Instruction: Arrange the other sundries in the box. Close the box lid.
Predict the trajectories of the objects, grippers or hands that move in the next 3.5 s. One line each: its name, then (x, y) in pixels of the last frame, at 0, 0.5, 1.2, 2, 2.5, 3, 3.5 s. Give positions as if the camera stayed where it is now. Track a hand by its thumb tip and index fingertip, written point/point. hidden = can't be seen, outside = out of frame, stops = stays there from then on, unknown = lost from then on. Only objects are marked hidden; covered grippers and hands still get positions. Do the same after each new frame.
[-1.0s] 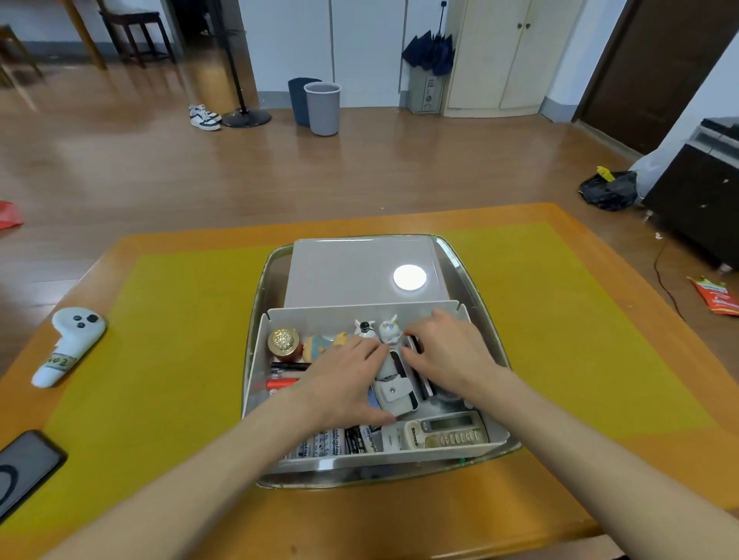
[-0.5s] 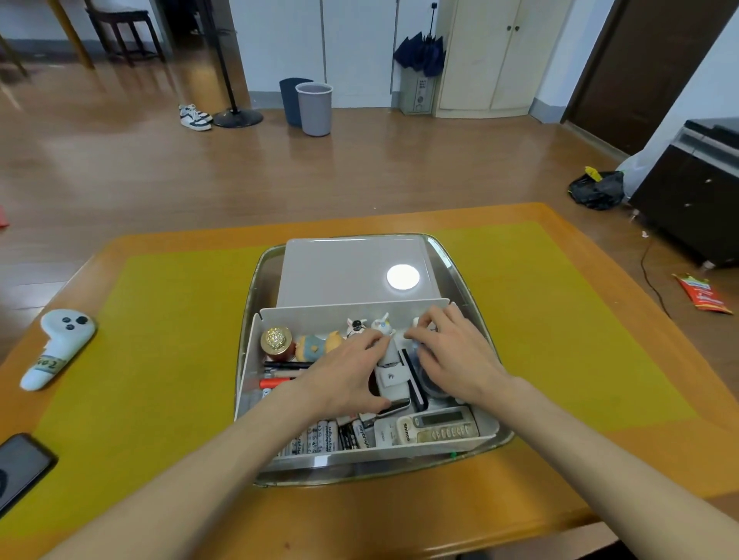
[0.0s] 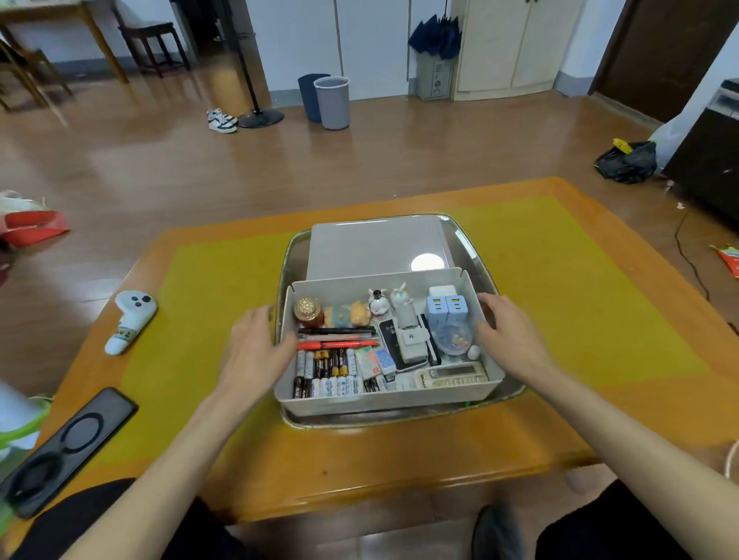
flat grey box lid: (379, 251) (379, 251) (379, 249) (384, 222) (388, 247) (389, 322) (390, 333)
grey storage box of sundries: (389, 342) (394, 345) (397, 370) stops
left hand: (293, 328)/(274, 308) (285, 359)/(279, 388) (308, 246)/(304, 256) (317, 228)/(307, 228) (286, 266)/(281, 264) (278, 336)/(280, 343) (281, 350)/(285, 350)
right hand: (474, 313)/(470, 295) (484, 321)/(472, 312) (446, 248)/(451, 251) (454, 224)/(468, 215) (489, 228)/(495, 233) (487, 303)/(491, 312) (482, 315)/(487, 322)

